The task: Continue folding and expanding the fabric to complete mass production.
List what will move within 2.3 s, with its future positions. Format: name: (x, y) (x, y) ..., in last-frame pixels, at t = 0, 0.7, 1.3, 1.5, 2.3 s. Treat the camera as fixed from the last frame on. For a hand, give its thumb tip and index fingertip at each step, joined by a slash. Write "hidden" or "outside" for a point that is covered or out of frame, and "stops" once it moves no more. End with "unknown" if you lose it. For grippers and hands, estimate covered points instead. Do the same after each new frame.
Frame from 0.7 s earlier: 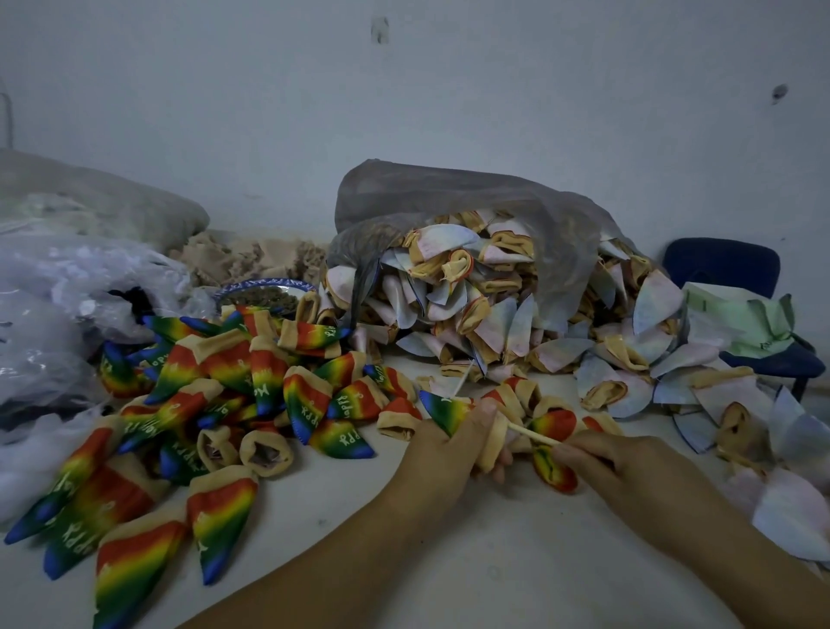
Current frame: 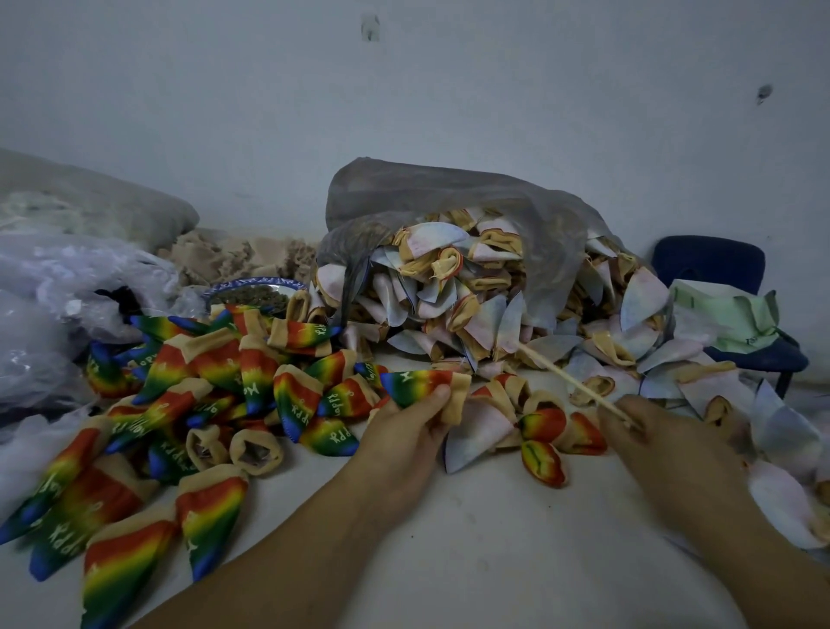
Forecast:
rainbow fabric mini hat: (423, 390) (498, 410) (494, 407) (495, 407) (487, 423)
wooden stick: (590, 393) (553, 401) (546, 393) (561, 392) (541, 407)
left hand: (453, 389)/(468, 380) (489, 395)/(499, 403) (480, 381)/(487, 408) (479, 387)/(488, 391) (470, 384)/(484, 390)
right hand: (600, 411)/(611, 437) (530, 404)/(520, 431) (505, 411)/(507, 417) (526, 408)/(512, 404) (513, 413)/(504, 454)

